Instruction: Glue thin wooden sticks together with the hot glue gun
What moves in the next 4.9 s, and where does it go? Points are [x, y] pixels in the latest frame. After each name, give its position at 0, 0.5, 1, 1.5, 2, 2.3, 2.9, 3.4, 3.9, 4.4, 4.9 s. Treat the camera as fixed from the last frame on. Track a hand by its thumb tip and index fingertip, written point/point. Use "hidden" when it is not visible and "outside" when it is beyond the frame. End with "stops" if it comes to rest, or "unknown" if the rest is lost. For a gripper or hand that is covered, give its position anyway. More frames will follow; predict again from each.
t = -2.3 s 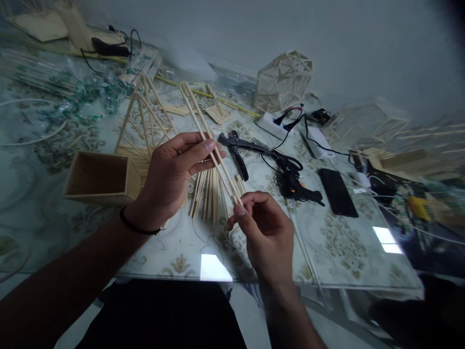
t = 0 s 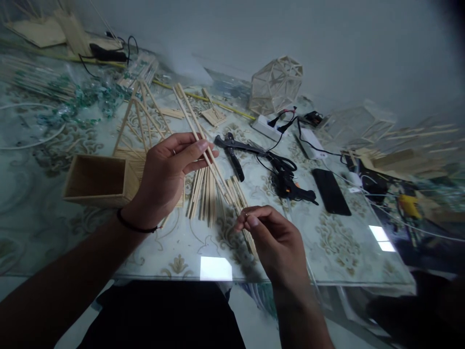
pair of thin wooden sticks: [204, 145] [204, 146] [203, 146] [203, 146] [205, 148] [205, 149] [205, 149] [212, 158] [214, 160] [217, 167] [222, 169]
black hot glue gun: [292, 188] [292, 188] [292, 188] [292, 188] [292, 188] [292, 188] [292, 188] [292, 188] [292, 186] [345, 178] [286, 200]
left hand: [209, 143]/[207, 146] [210, 141]/[206, 145] [209, 141]/[205, 145] [208, 142]/[204, 145] [209, 143]/[204, 146] [209, 144]/[206, 146] [210, 146]/[206, 147] [220, 151]/[212, 153] [222, 155]/[214, 158] [222, 154]/[214, 158] [221, 150]/[212, 158]
right hand: [246, 216]/[246, 223] [264, 211]/[265, 225] [240, 222]/[239, 222] [250, 222]/[254, 224] [263, 212]/[258, 211] [284, 209]/[278, 202] [284, 203]/[286, 207] [286, 196]/[283, 197] [297, 196]/[292, 182] [321, 181]/[316, 191] [269, 204]/[254, 200]

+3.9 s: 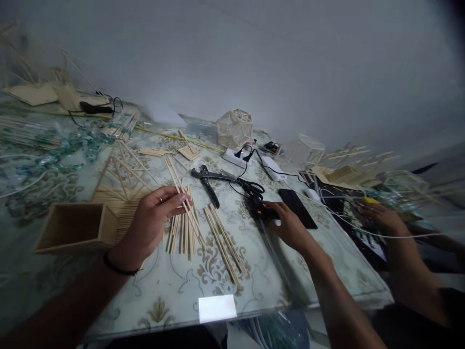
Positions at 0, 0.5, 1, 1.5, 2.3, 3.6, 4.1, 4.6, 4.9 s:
pair of thin wooden sticks: [185, 199] [187, 205] [190, 206] [190, 208] [190, 208] [185, 202] [186, 200] [180, 199] [179, 204]
black hot glue gun: [263, 210] [294, 202] [249, 226] [242, 236] [241, 238] [255, 232] [266, 218] [270, 216] [270, 216]
left hand: [190, 194]/[185, 196] [189, 194]/[185, 196] [187, 191]/[182, 197] [186, 193]/[183, 197] [185, 193]/[184, 197] [183, 190]/[178, 192] [194, 194]/[182, 196] [182, 194]/[174, 197] [180, 198]/[173, 201]
right hand: [269, 219]/[262, 206] [278, 205]/[279, 214] [235, 232]/[227, 229] [232, 248]/[217, 230] [233, 252]/[217, 238] [239, 241]/[231, 232] [280, 222]/[271, 214] [212, 232]/[214, 212] [215, 221]/[217, 220]

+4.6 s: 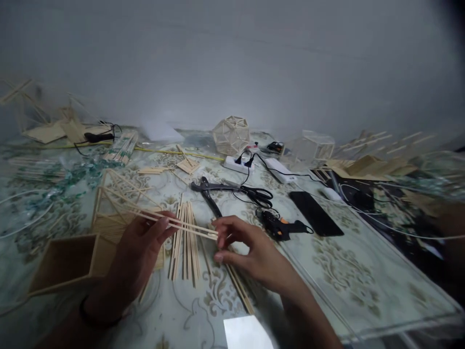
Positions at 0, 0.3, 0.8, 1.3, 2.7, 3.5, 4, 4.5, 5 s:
pair of thin wooden sticks: [171, 223] [171, 228] [177, 234] [174, 234] [159, 251] [160, 248] [162, 250] [155, 253] [153, 252]
left hand: [172, 218]/[166, 221] [171, 222]/[164, 226] [179, 231]/[166, 244] [180, 233]/[166, 241] [187, 246]/[184, 243] [188, 243]/[188, 243] [190, 246]/[191, 248] [193, 250]/[195, 250] [187, 252]/[191, 250]
right hand: [209, 257]/[211, 232] [212, 244]/[216, 241] [223, 233]/[225, 233] [224, 232]/[227, 235] [210, 252]/[219, 252] [214, 248]/[220, 251] [214, 250]/[219, 254] [207, 258]/[214, 257] [206, 257]/[214, 256]

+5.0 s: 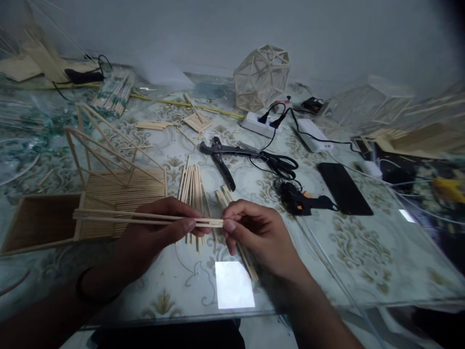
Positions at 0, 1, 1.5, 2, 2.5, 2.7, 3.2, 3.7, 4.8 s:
pair of thin wooden sticks: [149, 219] [139, 216] [143, 216] [143, 215] [142, 219] [140, 218] [136, 219] [134, 222] [155, 212]
left hand: [191, 221]/[196, 219] [191, 210]/[194, 210] [194, 210]/[196, 214] [195, 213]/[195, 215] [195, 215]/[199, 217] [196, 213]/[199, 216] [197, 213]/[199, 216] [194, 215]/[197, 219] [193, 212]/[196, 213]
right hand: [215, 229]/[224, 228] [236, 201]/[238, 225] [214, 221]/[214, 220] [219, 216]/[220, 221] [220, 218]/[221, 227] [225, 211]/[227, 220] [276, 175]/[280, 176] [298, 169]/[304, 164] [251, 175]/[246, 179]

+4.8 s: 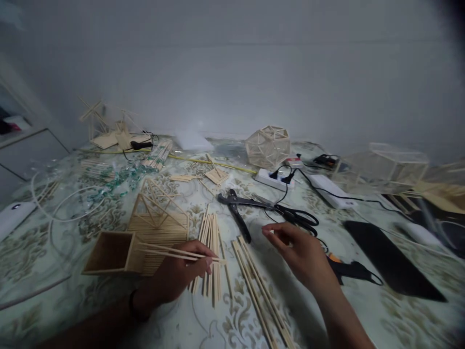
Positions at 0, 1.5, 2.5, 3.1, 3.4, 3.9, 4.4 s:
pair of thin wooden sticks: [180, 254] [175, 252] [177, 256] [167, 251] [167, 251] [178, 253] [177, 257]
left hand: [212, 260]/[214, 261] [210, 254]/[213, 257] [213, 262]/[214, 267] [207, 257]/[210, 259] [208, 256]/[211, 258] [208, 260]/[213, 263] [216, 272]/[217, 272]
right hand: [265, 231]/[263, 234] [231, 273]/[224, 258] [233, 264]/[233, 278] [272, 227]/[275, 234] [276, 228]/[278, 222] [235, 284]/[235, 259] [228, 281]/[229, 277]

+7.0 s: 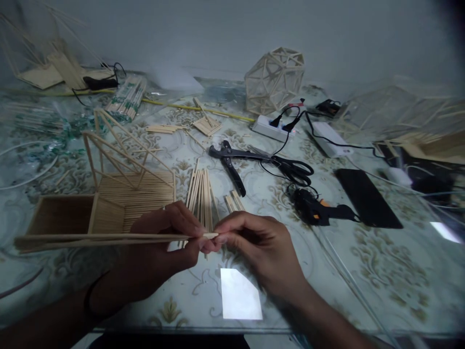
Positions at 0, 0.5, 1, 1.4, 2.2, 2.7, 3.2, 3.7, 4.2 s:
pair of thin wooden sticks: [120, 239] [121, 247] [121, 225] [118, 236] [121, 232] [118, 232] [118, 230] [118, 225] [128, 211]
left hand: [207, 239]/[200, 247] [202, 248]/[198, 253] [199, 232]/[192, 234] [201, 241]/[197, 240] [201, 235]/[196, 234] [202, 232]/[198, 236] [202, 233]/[197, 234] [199, 233]/[195, 233] [199, 228]/[194, 227]
right hand: [211, 233]/[216, 240] [211, 234]/[215, 241] [226, 223]/[221, 237] [211, 238]/[210, 245] [217, 236]/[208, 240] [216, 233]/[212, 239] [219, 232]/[212, 242] [237, 213]/[236, 237] [237, 209]/[247, 217]

